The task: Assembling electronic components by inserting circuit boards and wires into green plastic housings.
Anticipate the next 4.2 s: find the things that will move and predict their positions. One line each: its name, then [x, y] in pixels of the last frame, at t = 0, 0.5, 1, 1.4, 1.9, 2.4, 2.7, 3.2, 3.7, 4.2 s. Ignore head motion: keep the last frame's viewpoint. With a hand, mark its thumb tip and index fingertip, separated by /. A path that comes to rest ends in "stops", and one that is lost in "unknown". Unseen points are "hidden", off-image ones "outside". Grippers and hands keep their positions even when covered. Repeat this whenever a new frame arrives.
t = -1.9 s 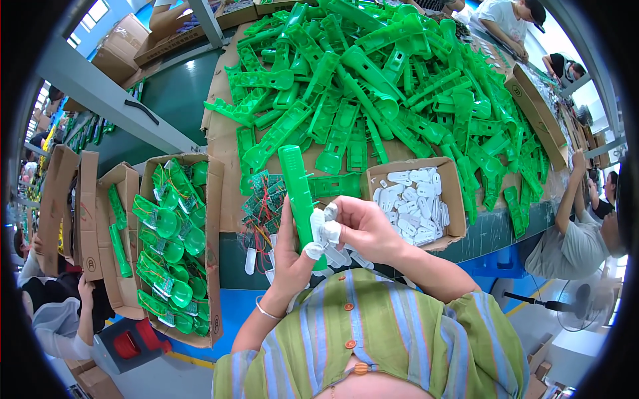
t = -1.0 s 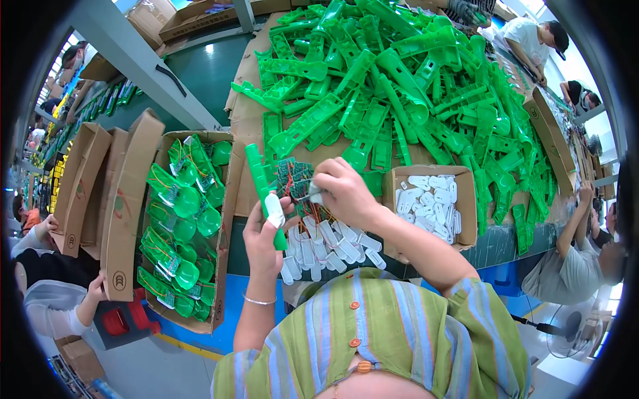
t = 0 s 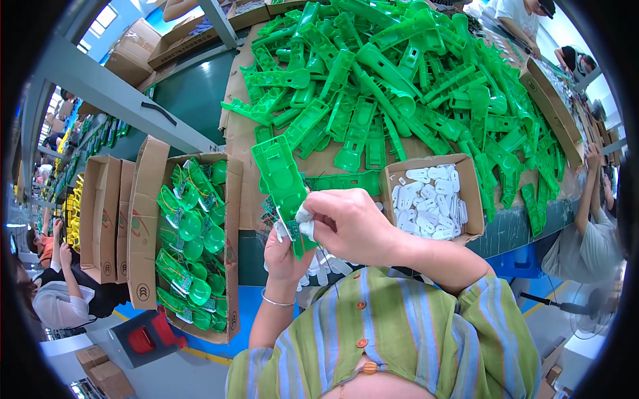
green plastic housing: [285, 190] [293, 188] [300, 184] [284, 190] [292, 177] [324, 195] [329, 205] [326, 223] [179, 208] [173, 210]
green plastic housing: [384, 70] [384, 70] [384, 70] [384, 70] [384, 70] [384, 70] [384, 70] [384, 70] [380, 80] [379, 109]
circuit board with wires: [303, 223] [305, 225] [312, 222] [307, 234] [304, 212] [331, 233] [328, 241] [323, 259] hidden hidden
white plastic button cover: [284, 221] [288, 220] [297, 217] [279, 225] [284, 211] [316, 235] [313, 235] [309, 255] hidden hidden
left hand: [278, 230]/[292, 202] [283, 228]/[293, 197] [308, 229]/[305, 200] [302, 227]/[304, 203] [306, 219]/[299, 191] [335, 241]/[327, 203] [334, 250]/[328, 206] [331, 267]/[330, 228] [196, 222]/[169, 208] [293, 201]/[261, 166]
right hand: [311, 221]/[309, 215] [325, 240]/[313, 223] [334, 240]/[327, 226] [344, 256]/[323, 223] [384, 177]/[370, 173] [350, 179]/[352, 162] [355, 177]/[343, 152] [345, 203]/[334, 169] [375, 80]/[378, 62] [408, 74]/[404, 68]

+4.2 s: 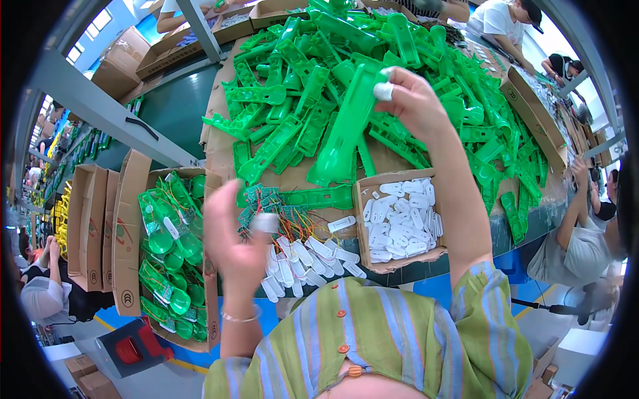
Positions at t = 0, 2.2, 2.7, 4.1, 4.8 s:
green plastic housing: [348, 125] [225, 216] [222, 213] [251, 188] [229, 195]
circuit board with wires: hidden [273, 202] [278, 216] [268, 217] [263, 230]
white plastic button cover: hidden [236, 225] [241, 231] [254, 221] [229, 222]
left hand: [262, 217]/[232, 184] [239, 230]/[244, 211] [251, 239]/[242, 207] [264, 231]/[267, 209] [251, 227]/[252, 199]
right hand: [377, 89]/[374, 82] [287, 206]/[284, 195] [288, 212]/[288, 202] [293, 242]/[283, 228] [290, 270]/[283, 258]

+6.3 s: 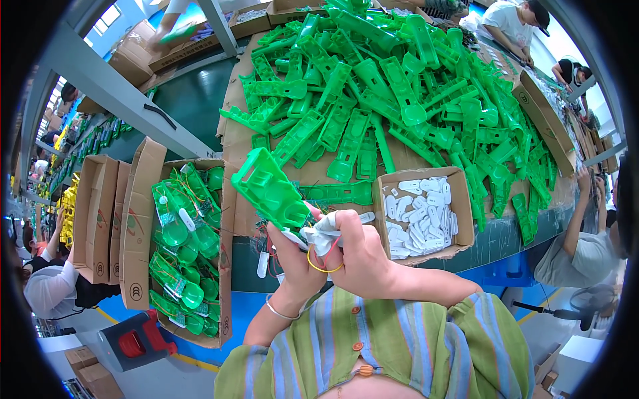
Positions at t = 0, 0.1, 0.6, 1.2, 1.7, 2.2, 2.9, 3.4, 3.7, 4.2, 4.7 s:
green plastic housing: [274, 195] [284, 186] [322, 210] [359, 202] [164, 256] [224, 116] stops
cardboard box of green assemblies: [189, 250] [189, 250] [189, 250] [189, 250] [189, 250] [208, 259] [259, 207] [238, 31] [220, 47] [240, 78] [244, 87]
circuit board with wires: [303, 235] [308, 234] [322, 248] [345, 245] [149, 283] [213, 34] [213, 34] [213, 34] [213, 34] [213, 34] hidden
white plastic button cover: [294, 238] [296, 232] [308, 242] [333, 247] [167, 268] hidden hidden [225, 119] stops
left hand: [330, 235]/[297, 208] [324, 236]/[297, 204] [334, 258]/[322, 206] [333, 273]/[327, 212] [171, 269]/[146, 260] [161, 318]/[165, 314] [195, 294]/[203, 263] [156, 127]/[164, 103] [161, 123]/[164, 102] [202, 140]/[202, 123] [216, 142]/[216, 137]
right hand: [325, 240]/[329, 221] [330, 236]/[328, 215] [352, 181]/[332, 144] [347, 200]/[341, 171] [238, 269]/[227, 268] [265, 267]/[264, 265] [358, 189]/[344, 183] [298, 82]/[291, 77] [239, 129]/[237, 123] [296, 97]/[303, 94] [306, 89]/[299, 86]

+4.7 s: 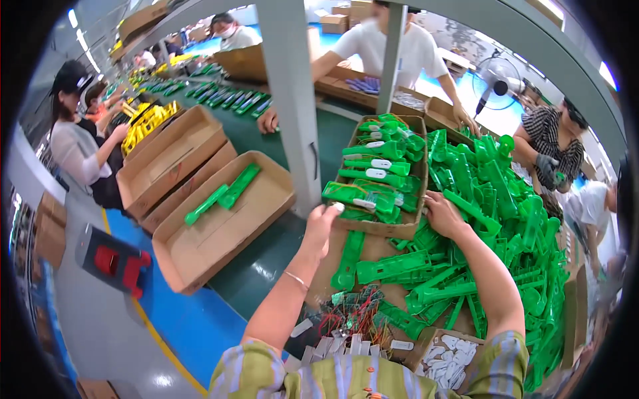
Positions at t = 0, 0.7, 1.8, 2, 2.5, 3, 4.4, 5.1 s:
green plastic housing: [391, 267] [391, 267] [391, 267] [391, 267] [387, 274] [403, 287] [408, 334] [383, 330]
empty cardboard box: [171, 158] [171, 158] [218, 291] [271, 318] [274, 288] stops
white plastic button cover: hidden hidden hidden hidden hidden hidden [410, 352] [383, 347]
left hand: [335, 208]/[336, 202] [226, 233]/[221, 217] [190, 376]/[181, 382] [254, 370]/[242, 373] [303, 319]/[307, 294] [386, 303]/[396, 284] [403, 365]/[401, 319] [383, 362]/[377, 313]
right hand: [425, 210]/[421, 203] [426, 326]/[421, 319] [398, 356]/[394, 349] [403, 363]/[400, 356] [401, 267]/[401, 251] [476, 330]/[479, 322] [415, 353]/[420, 339] [381, 352]/[389, 348]

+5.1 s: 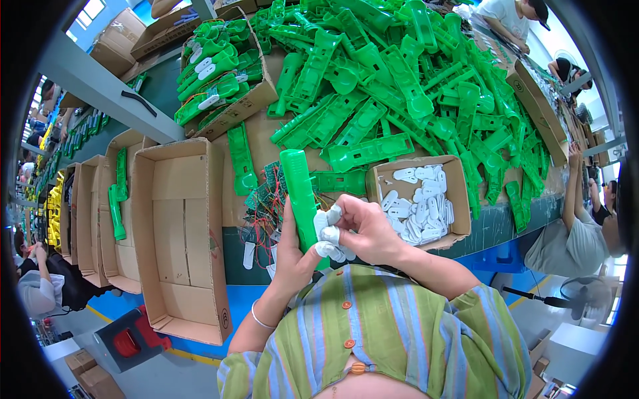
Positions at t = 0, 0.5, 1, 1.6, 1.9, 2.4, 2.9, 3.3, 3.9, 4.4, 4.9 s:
green plastic housing: [303, 206] [298, 212] [262, 203] [264, 200] [278, 186] [276, 185] [280, 177] [286, 189] [250, 171] [271, 174] [269, 183]
circuit board with wires: hidden hidden [302, 191] [313, 205] [293, 220] [289, 217] [292, 210] [297, 231] [269, 208] [287, 220] [294, 229]
white plastic button cover: [321, 225] [310, 229] [269, 212] [283, 221] [276, 219] [273, 216] [278, 210] [279, 235] [252, 209] [273, 218] [282, 234]
left hand: [331, 242]/[291, 192] [310, 240]/[284, 200] [276, 223]/[273, 199] [294, 226]/[280, 192] [269, 223]/[287, 199] [271, 223]/[285, 198] [289, 224]/[290, 196] [300, 234]/[297, 211] [280, 218]/[270, 180] [304, 225]/[290, 186] [311, 230]/[292, 204]
right hand: [325, 231]/[330, 223] [311, 241]/[322, 232] [323, 188]/[318, 178] [329, 199]/[323, 193] [306, 212]/[301, 207] [309, 232]/[298, 214] [314, 231]/[307, 219] [316, 228]/[315, 209] [340, 250]/[323, 247] [324, 207]/[328, 182] [311, 233]/[311, 212]

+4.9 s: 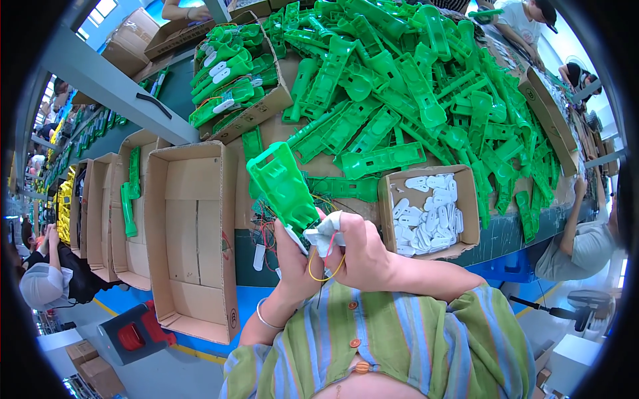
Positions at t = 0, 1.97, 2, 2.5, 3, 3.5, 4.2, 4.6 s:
green plastic housing: [286, 190] [192, 187] stops
green plastic housing: [371, 134] [370, 150] [372, 149] [357, 185] [323, 187] [328, 202] [252, 202] [263, 201]
circuit board with wires: [309, 236] [196, 191] stops
circuit board with wires: hidden hidden hidden hidden hidden hidden [300, 183] [309, 205]
white plastic button cover: hidden hidden hidden hidden hidden [341, 224] [263, 211] [296, 230]
left hand: [323, 236]/[306, 210] [231, 178]/[213, 168] [247, 179]/[235, 165] [353, 220]/[342, 180] [337, 225]/[304, 183] [345, 243]/[307, 189] [266, 218]/[266, 197] [296, 228]/[277, 197]
right hand: [323, 239]/[325, 219] [383, 160]/[373, 149] [381, 163]/[371, 152] [423, 188]/[419, 181] [424, 198]/[420, 191] [345, 225]/[345, 214] [315, 184]/[310, 175] [323, 198]/[317, 190]

